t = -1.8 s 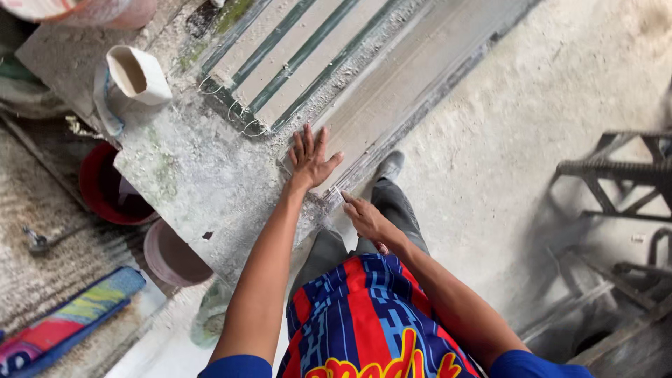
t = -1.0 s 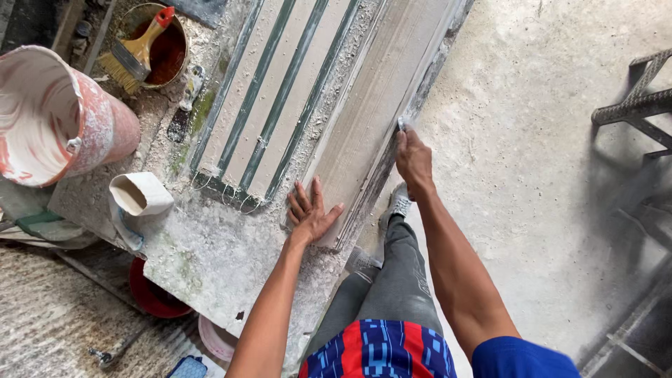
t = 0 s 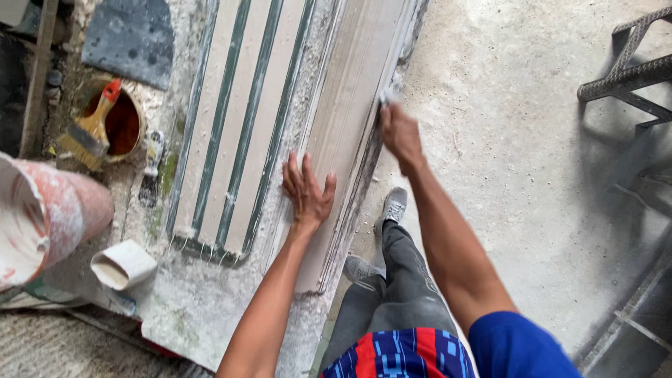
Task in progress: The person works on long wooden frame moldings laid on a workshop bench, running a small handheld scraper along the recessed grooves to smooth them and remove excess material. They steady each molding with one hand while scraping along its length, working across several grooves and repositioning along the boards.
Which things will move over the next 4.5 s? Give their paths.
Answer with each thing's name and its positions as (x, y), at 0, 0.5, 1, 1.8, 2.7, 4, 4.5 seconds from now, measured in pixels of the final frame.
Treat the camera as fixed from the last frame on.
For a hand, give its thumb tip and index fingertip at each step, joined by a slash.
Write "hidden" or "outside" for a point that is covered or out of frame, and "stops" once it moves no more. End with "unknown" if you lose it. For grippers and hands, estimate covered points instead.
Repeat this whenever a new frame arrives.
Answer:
small metal scraper with orange handle: (392, 121) (404, 86) (420, 31) (419, 39) outside outside outside
left hand: (333, 176)/(307, 155) (354, 124)/(328, 98) (353, 127)/(327, 102) (350, 135)/(326, 107) outside outside outside
right hand: (384, 116)/(379, 118) (396, 83)/(398, 81) (412, 28)/(409, 35) (414, 20)/(421, 4) outside outside outside

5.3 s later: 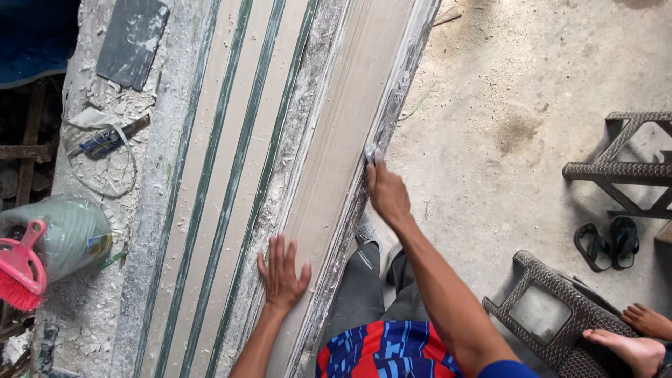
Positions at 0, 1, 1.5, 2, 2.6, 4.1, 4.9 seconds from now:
small metal scraper with orange handle: (377, 173) (417, 61) (432, 15) (414, 120) (431, 25) outside (456, 26)
left hand: (308, 263)/(292, 237) (370, 101)/(346, 71) (371, 107)/(349, 78) (383, 103)/(359, 71) (371, 104)/(348, 71) (372, 79)/(345, 52) (371, 76)/(345, 50)
right hand: (370, 157)/(377, 142) (406, 63)/(414, 53) (428, 2)/(430, 11) (426, 77)/(416, 87) outside/(425, 9) outside/(459, 5) outside/(436, 17)

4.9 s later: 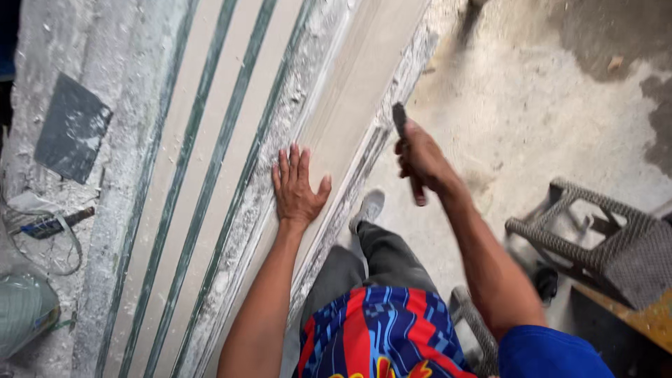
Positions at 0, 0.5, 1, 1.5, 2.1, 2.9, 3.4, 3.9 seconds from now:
small metal scraper with orange handle: (408, 152) (339, 205) (360, 159) (361, 169) (361, 167) (379, 156) (417, 112) (394, 128)
right hand: (406, 120)/(393, 135) (350, 154)/(350, 150) (368, 119)/(360, 130) (368, 121)/(362, 129) (369, 118)/(376, 120) (381, 92)/(396, 80) (417, 55)/(422, 59) (393, 79)/(399, 79)

